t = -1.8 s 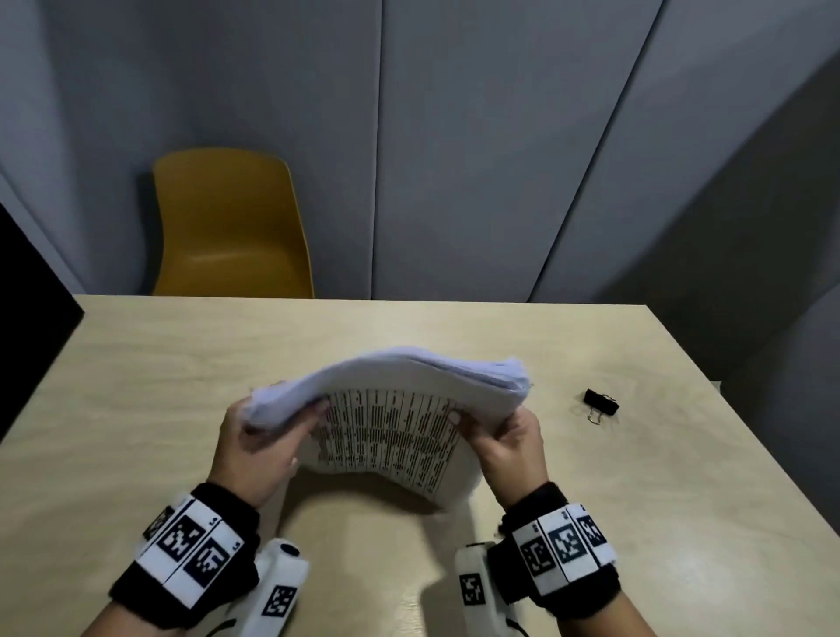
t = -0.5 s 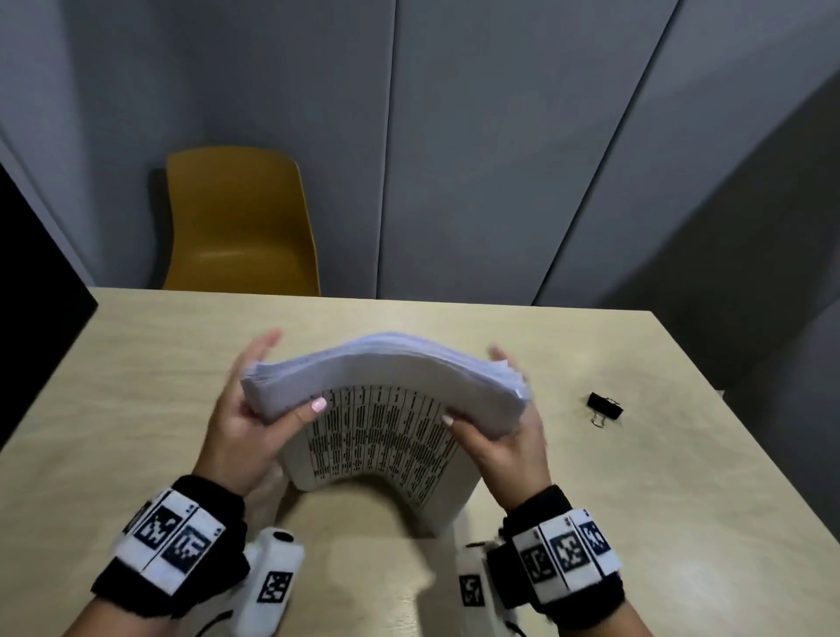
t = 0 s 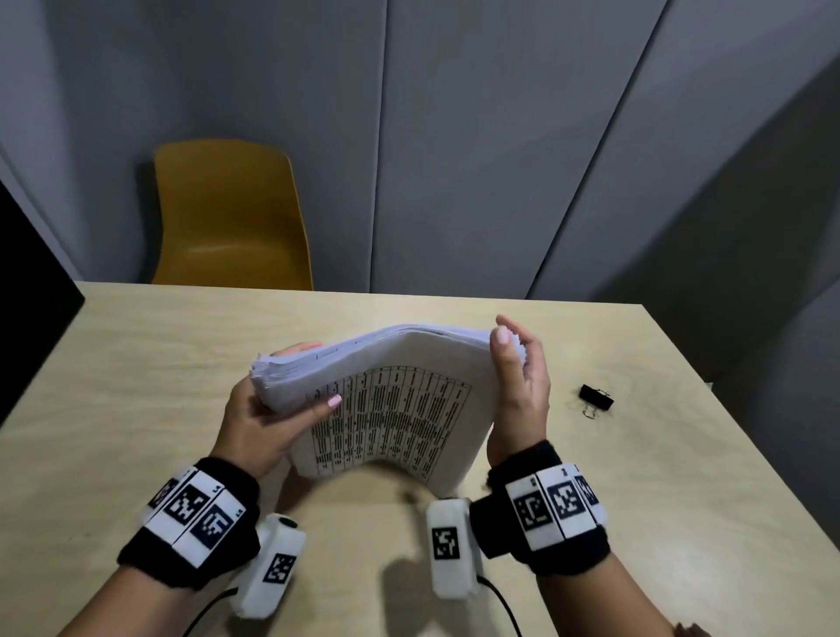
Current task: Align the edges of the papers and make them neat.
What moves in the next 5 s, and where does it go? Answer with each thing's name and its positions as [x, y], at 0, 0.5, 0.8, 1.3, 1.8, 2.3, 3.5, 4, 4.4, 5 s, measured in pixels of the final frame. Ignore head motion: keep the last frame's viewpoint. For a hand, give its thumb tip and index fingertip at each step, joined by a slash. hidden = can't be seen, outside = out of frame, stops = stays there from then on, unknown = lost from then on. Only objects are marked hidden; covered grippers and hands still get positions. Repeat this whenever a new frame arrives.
stack of printed papers: [390, 405] [387, 398] [385, 398] [386, 396] [388, 394] [389, 387] [356, 387] [382, 447] [371, 424] [370, 419]
left hand: [332, 406]/[320, 359] [322, 387]/[316, 356] [323, 383]/[314, 342] [273, 305]/[279, 302] [280, 303]/[282, 304] [338, 361]/[294, 295] [325, 422]/[323, 432] [259, 454]/[278, 403] [293, 434]/[287, 413] [237, 371]/[240, 358]
right hand: [494, 335]/[490, 319] [501, 316]/[487, 340] [497, 313]/[486, 344] [495, 313]/[468, 343] [488, 327]/[484, 357] [472, 351]/[476, 323] [439, 442]/[468, 422] [470, 438]/[467, 424] [458, 433]/[466, 410] [505, 362]/[486, 359]

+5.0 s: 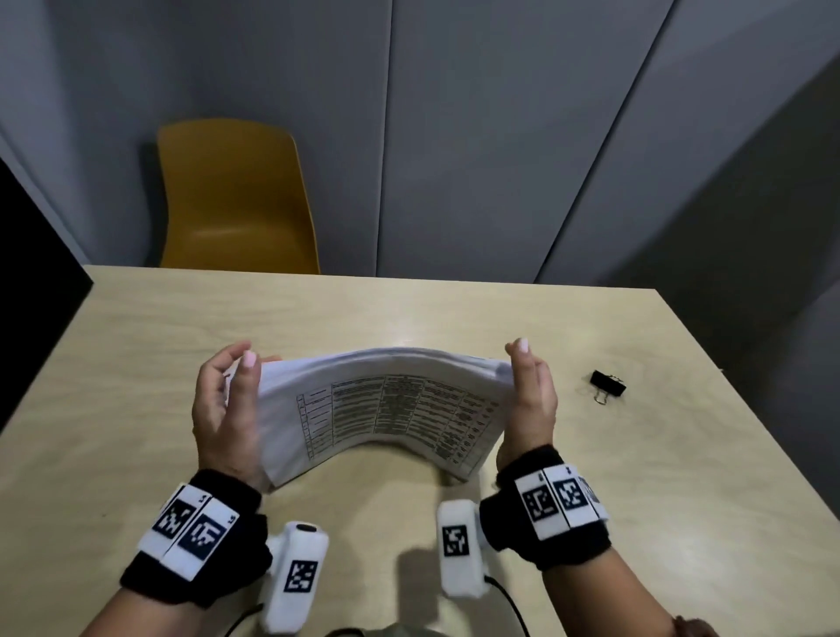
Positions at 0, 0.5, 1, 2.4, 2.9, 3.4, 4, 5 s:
stack of printed papers: [383, 405] [386, 399] [384, 395] [382, 392] [390, 398] [389, 391] [392, 387] [398, 386]
left hand: [248, 356]/[250, 342] [255, 337]/[271, 374] [253, 341]/[268, 371] [302, 388]/[289, 375] [315, 408]/[265, 351] [296, 382]/[296, 331] [319, 393]/[314, 384] [299, 411]/[321, 359]
right hand: [522, 347]/[500, 344] [505, 352]/[504, 351] [497, 349]/[494, 362] [471, 398]/[476, 376] [469, 408]/[523, 353] [487, 390]/[493, 338] [472, 403]/[477, 389] [459, 387]/[460, 380]

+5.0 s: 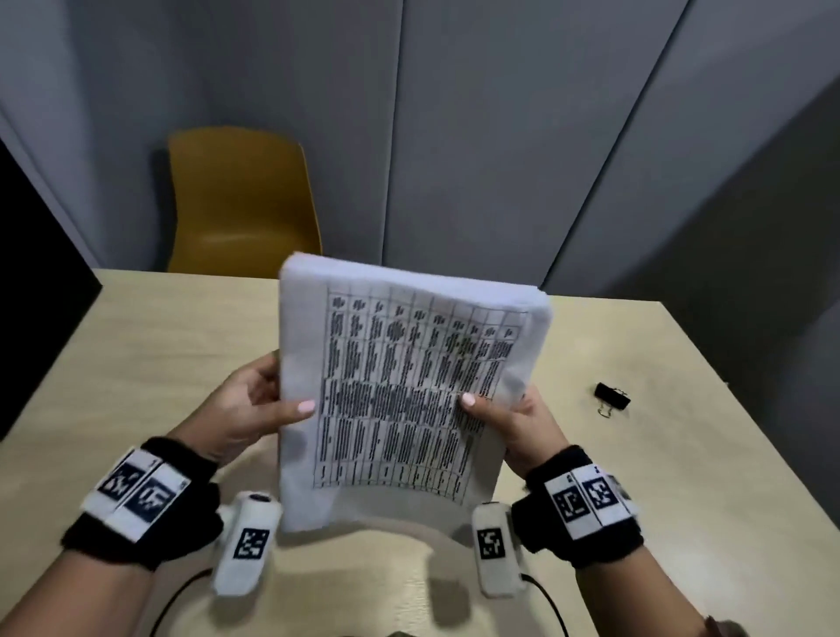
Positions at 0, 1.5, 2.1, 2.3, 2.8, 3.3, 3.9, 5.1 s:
left hand: [303, 421]/[326, 368] [307, 345]/[312, 301] [305, 344]/[332, 304] [323, 352]/[289, 273] [347, 399]/[338, 359] [345, 377]/[350, 348] [353, 378]/[348, 355] [313, 341]/[325, 309]
right hand: [463, 398]/[464, 392] [495, 351]/[514, 352] [498, 354]/[495, 309] [495, 360]/[529, 305] [459, 389]/[478, 350] [518, 342]/[527, 346] [493, 338]/[491, 309] [485, 348]/[502, 330]

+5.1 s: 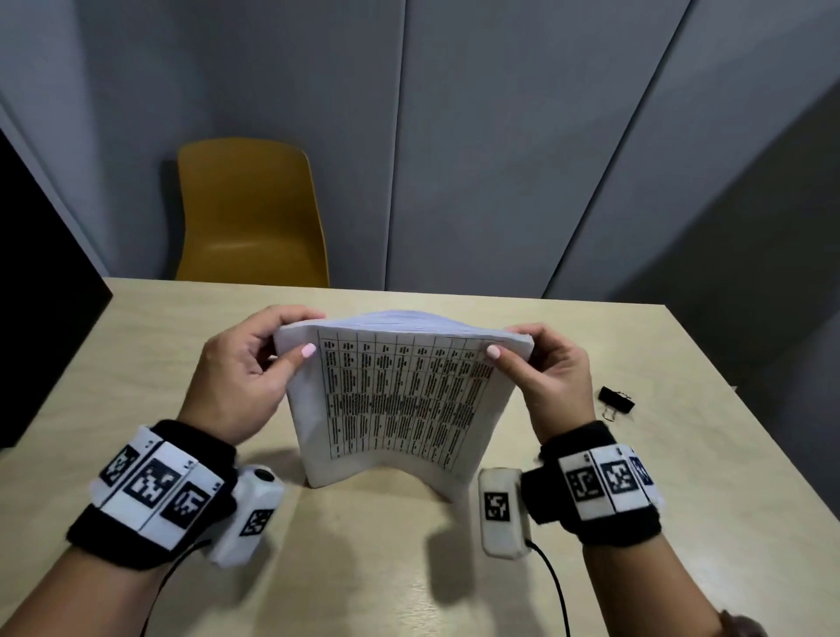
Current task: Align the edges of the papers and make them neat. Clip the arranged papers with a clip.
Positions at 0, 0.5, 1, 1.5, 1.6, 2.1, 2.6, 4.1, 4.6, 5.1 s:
stack of printed papers: [398, 399] [400, 392] [402, 402] [408, 482] [408, 502] [405, 500] [405, 501] [406, 510] [416, 518] [415, 520]
black binder clip: [616, 401] [616, 401] [616, 401] [616, 401] [616, 401] [622, 388] [614, 388] [444, 486] [433, 407] [431, 412]
left hand: [316, 346]/[328, 314] [349, 373]/[343, 355] [356, 419]/[347, 392] [365, 490]/[357, 465] [364, 511]/[354, 488] [356, 510]/[361, 492] [361, 512]/[357, 491] [366, 515]/[348, 495] [364, 518]/[348, 516] [364, 519]/[354, 516]
right hand: [485, 352]/[502, 334] [454, 392]/[456, 367] [454, 430]/[455, 405] [454, 511]/[460, 502] [459, 520]/[461, 512] [617, 388]/[587, 398] [610, 406]/[603, 404] [454, 484]/[450, 452] [449, 391]/[446, 375] [446, 419]/[429, 376]

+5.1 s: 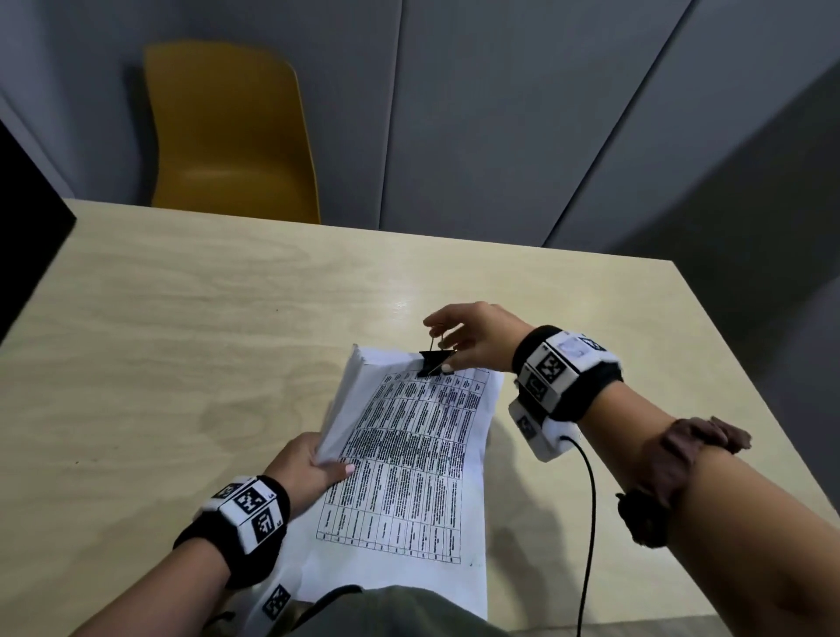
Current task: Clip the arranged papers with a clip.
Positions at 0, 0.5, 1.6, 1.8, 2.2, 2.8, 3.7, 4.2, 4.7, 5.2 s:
stack of printed papers: [407, 466] [398, 478] [403, 473] [401, 475] [403, 467] [405, 462] [397, 462] [399, 461] [377, 447] [377, 413]
black binder clip: [436, 363] [435, 372] [427, 370] [430, 379] [435, 363] [429, 357] [418, 355] [427, 352] [378, 337] [364, 318]
left hand: [355, 463]/[345, 461] [384, 386]/[408, 371] [393, 372]/[402, 360] [394, 378]/[406, 363] [382, 401]/[372, 417] [378, 393]/[365, 418] [370, 436]/[366, 427] [374, 448]/[373, 423] [316, 436]/[328, 417] [323, 389]/[323, 375]
right hand: [444, 369]/[427, 323] [441, 383]/[425, 338] [413, 400]/[399, 346] [420, 404]/[407, 393] [416, 391]/[407, 377] [395, 413]/[414, 360] [409, 350]/[409, 342] [411, 389]/[415, 367] [422, 358]/[452, 304] [440, 401]/[443, 386]

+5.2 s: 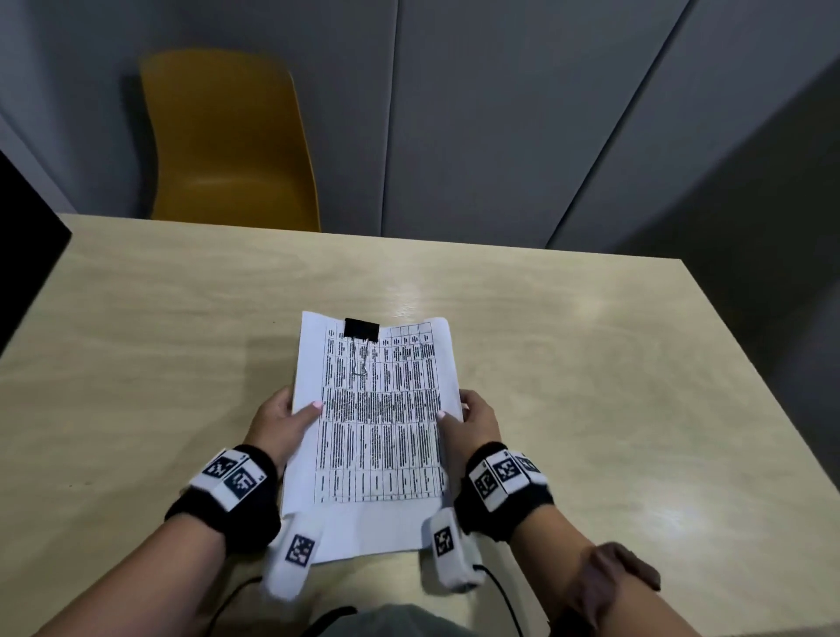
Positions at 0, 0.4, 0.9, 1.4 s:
stack of printed papers: [377, 427] [378, 408] [381, 385] [380, 385]
black binder clip: [361, 330] [365, 317] [370, 302] [370, 304]
left hand: [320, 405]/[320, 389] [318, 415]/[295, 389] [320, 393]/[292, 371] [318, 411]/[286, 385]
right hand: [441, 414]/[444, 398] [443, 423]/[464, 392] [445, 411]/[467, 377] [447, 436]/[467, 397]

